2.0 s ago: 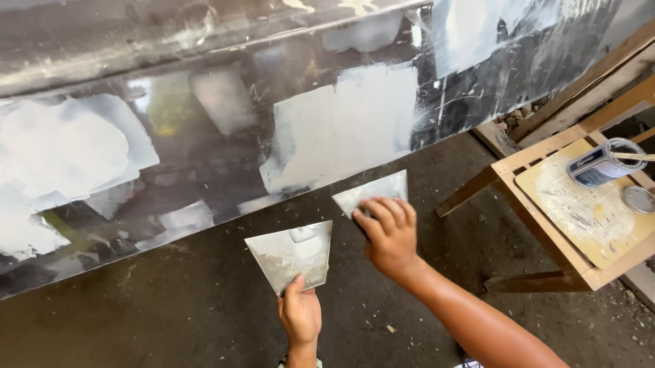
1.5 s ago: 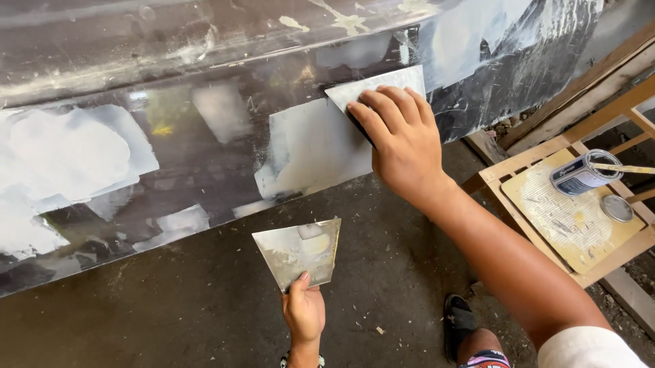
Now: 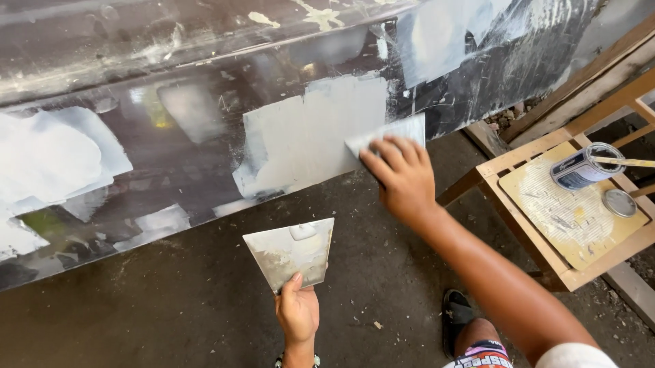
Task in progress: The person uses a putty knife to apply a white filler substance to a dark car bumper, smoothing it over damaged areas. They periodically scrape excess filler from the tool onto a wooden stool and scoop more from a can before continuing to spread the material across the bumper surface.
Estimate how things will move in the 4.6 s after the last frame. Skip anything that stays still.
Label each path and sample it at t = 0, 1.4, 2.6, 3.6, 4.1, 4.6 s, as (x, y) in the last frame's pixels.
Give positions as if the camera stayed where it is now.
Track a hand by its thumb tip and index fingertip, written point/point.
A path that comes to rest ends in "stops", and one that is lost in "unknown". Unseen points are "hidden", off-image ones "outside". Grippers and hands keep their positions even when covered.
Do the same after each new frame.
trapezoid metal putty spreader: (292, 255) (283, 256) (273, 262) (272, 264) (269, 267) (267, 267)
trapezoid metal putty spreader with dark grip: (389, 146) (323, 252) (328, 173) (320, 142) (302, 119) (316, 199)
left hand: (295, 275)/(293, 250) (270, 274)/(279, 248) (258, 279)/(265, 255) (256, 282)/(262, 254) stops
right hand: (379, 165)/(364, 149) (325, 273)/(300, 258) (319, 189)/(297, 172) (327, 165)/(296, 135) (298, 135)/(270, 110) (307, 212)/(291, 194)

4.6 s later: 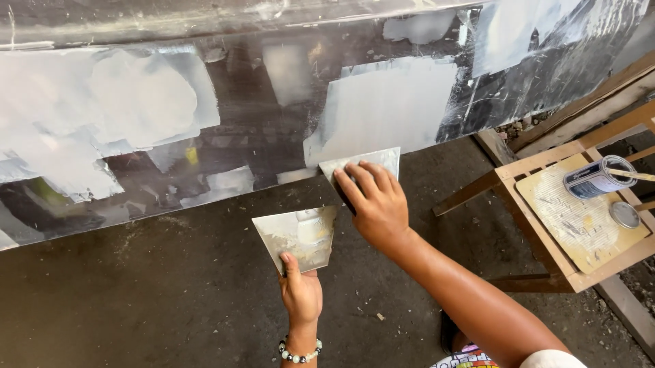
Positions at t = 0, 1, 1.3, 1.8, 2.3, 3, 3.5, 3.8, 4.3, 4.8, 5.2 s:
trapezoid metal putty spreader: (297, 240) (298, 238) (299, 238) (291, 238) (290, 241) (277, 250) (270, 255) (263, 260) (266, 255) (281, 254) (322, 244)
trapezoid metal putty spreader with dark grip: (362, 176) (326, 237) (348, 195) (354, 106) (348, 178) (328, 184) (323, 193) (334, 207) (331, 180) (326, 237) (361, 230)
left hand: (284, 254)/(291, 230) (291, 257)/(298, 233) (285, 255)/(289, 230) (278, 255)/(282, 231) (277, 256)/(279, 231) (263, 264)/(270, 239) (255, 270)/(261, 245) (247, 272)/(252, 248) (249, 269)/(256, 244) (266, 269)/(272, 245) (314, 262)/(313, 238)
right hand: (350, 188)/(339, 168) (331, 260)/(309, 237) (353, 207)/(339, 190) (346, 122)/(325, 98) (337, 191)/(322, 171) (333, 201)/(305, 176) (321, 211)/(302, 191) (329, 224)/(310, 206) (317, 199)/(303, 179) (344, 255)/(320, 233) (369, 252)/(352, 233)

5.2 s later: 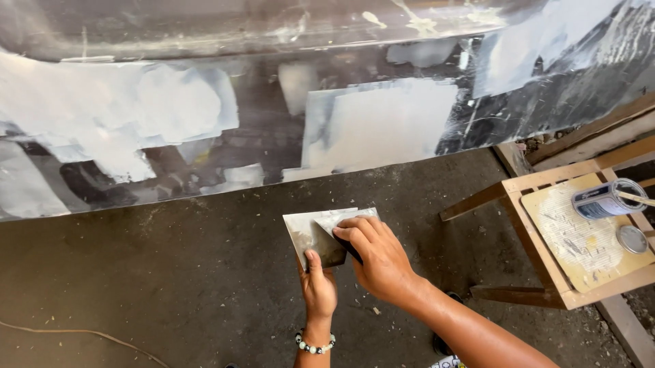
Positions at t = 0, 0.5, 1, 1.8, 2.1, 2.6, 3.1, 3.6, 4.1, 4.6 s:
trapezoid metal putty spreader: (316, 238) (348, 233) (366, 232) (364, 220) (364, 221) (364, 224) (362, 224) (362, 231) (317, 225) (295, 227)
trapezoid metal putty spreader with dark grip: (349, 228) (395, 244) (477, 106) (448, 175) (464, 152) (462, 118) (435, 203) (418, 241) (407, 237) (379, 246)
left hand: (306, 255)/(309, 232) (336, 248)/(339, 227) (352, 245)/(353, 222) (350, 230)/(349, 209) (350, 231)/(349, 209) (350, 235)/(350, 214) (346, 234)/(346, 213) (335, 226)/(346, 212) (287, 227)/(299, 210) (267, 239)/(279, 220)
right hand: (356, 250)/(340, 230) (399, 265)/(386, 248) (458, 131)/(456, 104) (437, 197)/(427, 173) (456, 182)/(446, 150) (444, 145)/(435, 114) (446, 231)/(431, 203) (436, 253)/(421, 225) (426, 226)/(410, 209) (388, 233)/(376, 221)

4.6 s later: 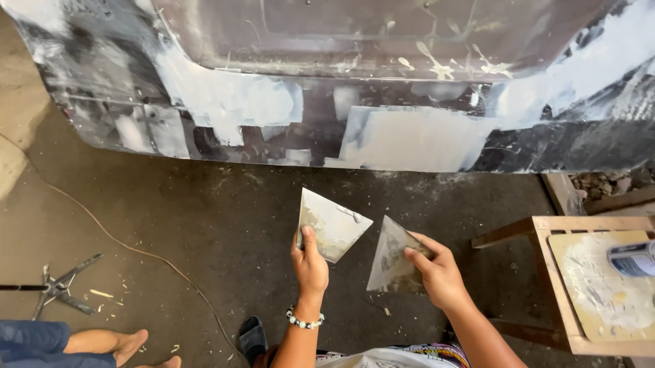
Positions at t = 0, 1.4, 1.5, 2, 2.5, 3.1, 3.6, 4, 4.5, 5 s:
trapezoid metal putty spreader: (330, 226) (369, 229) (375, 225) (418, 226) (427, 221) (411, 220) (411, 221) (407, 223) stops
trapezoid metal putty spreader with dark grip: (398, 260) (433, 259) (451, 254) (458, 229) (494, 210) (511, 112) (510, 115) (508, 132) (506, 134) (499, 118)
left hand: (305, 230)/(318, 217) (337, 223)/(355, 216) (350, 224)/(366, 218) (405, 232)/(410, 214) (410, 223)/(414, 212) (390, 224)/(399, 213) (389, 225)/(399, 213) (383, 225)/(396, 218) stops
right hand: (408, 251)/(401, 238) (435, 264)/(425, 247) (461, 260)/(453, 246) (461, 246)/(462, 224) (494, 235)/(487, 206) (500, 131)/(492, 104) (498, 134)/(487, 105) (489, 149)/(481, 124) (499, 148)/(490, 124) (482, 134)/(478, 109)

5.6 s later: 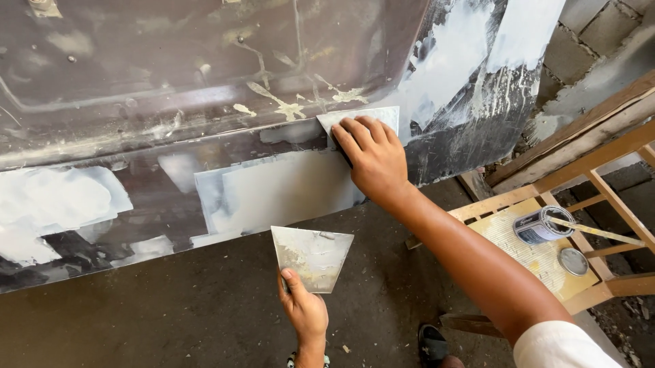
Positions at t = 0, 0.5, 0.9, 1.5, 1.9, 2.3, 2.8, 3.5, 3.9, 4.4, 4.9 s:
trapezoid metal putty spreader: (310, 260) (309, 258) (316, 243) (314, 245) (311, 248) (316, 248) (316, 252) (325, 245) (326, 244) (331, 237) (371, 225)
trapezoid metal putty spreader with dark grip: (360, 131) (360, 188) (348, 228) (364, 207) (378, 121) (380, 129) (380, 177) (403, 112) (397, 159) (375, 223) (385, 231)
left hand: (285, 272)/(296, 254) (282, 270)/(293, 251) (300, 258)/(303, 237) (298, 259)/(301, 239) (292, 262)/(297, 242) (294, 263)/(302, 244) (296, 265)/(301, 248) (304, 257)/(310, 238) (305, 256)/(308, 237) (317, 251)/(317, 232) (372, 246)/(369, 221)
right hand: (353, 147)/(337, 125) (367, 208)/(346, 183) (369, 249)/(345, 221) (379, 221)/(358, 206) (381, 142)/(357, 117) (373, 150)/(356, 126) (378, 194)/(361, 174) (393, 135)/(379, 112) (391, 182)/(375, 161) (396, 241)/(375, 214) (388, 228)/(378, 210)

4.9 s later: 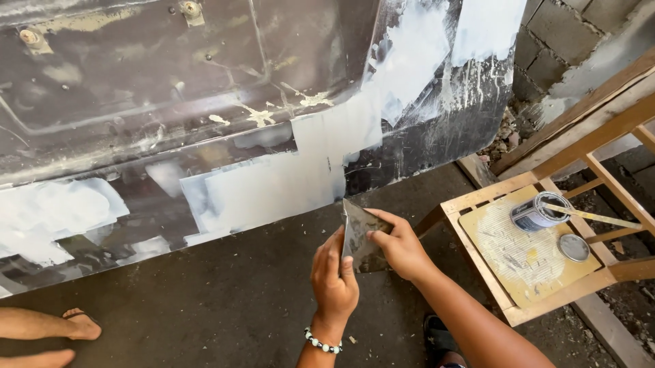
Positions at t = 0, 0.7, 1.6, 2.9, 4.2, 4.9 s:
trapezoid metal putty spreader: (345, 233) (354, 244) (348, 240) (341, 244) (332, 258) (343, 255)
trapezoid metal putty spreader with dark grip: (366, 236) (377, 84) (377, 139) (393, 66) (369, 119) (400, 209)
left hand: (347, 253)/(343, 229) (347, 251)/(345, 238) (338, 250)/(339, 235) (330, 254)/(330, 238) (318, 268)/(322, 254) (314, 255)/(326, 244)
right hand: (369, 233)/(359, 215) (383, 90)/(366, 74) (367, 159)/(355, 139) (388, 83)/(370, 66) (363, 137)/(345, 120) (411, 221)/(398, 200)

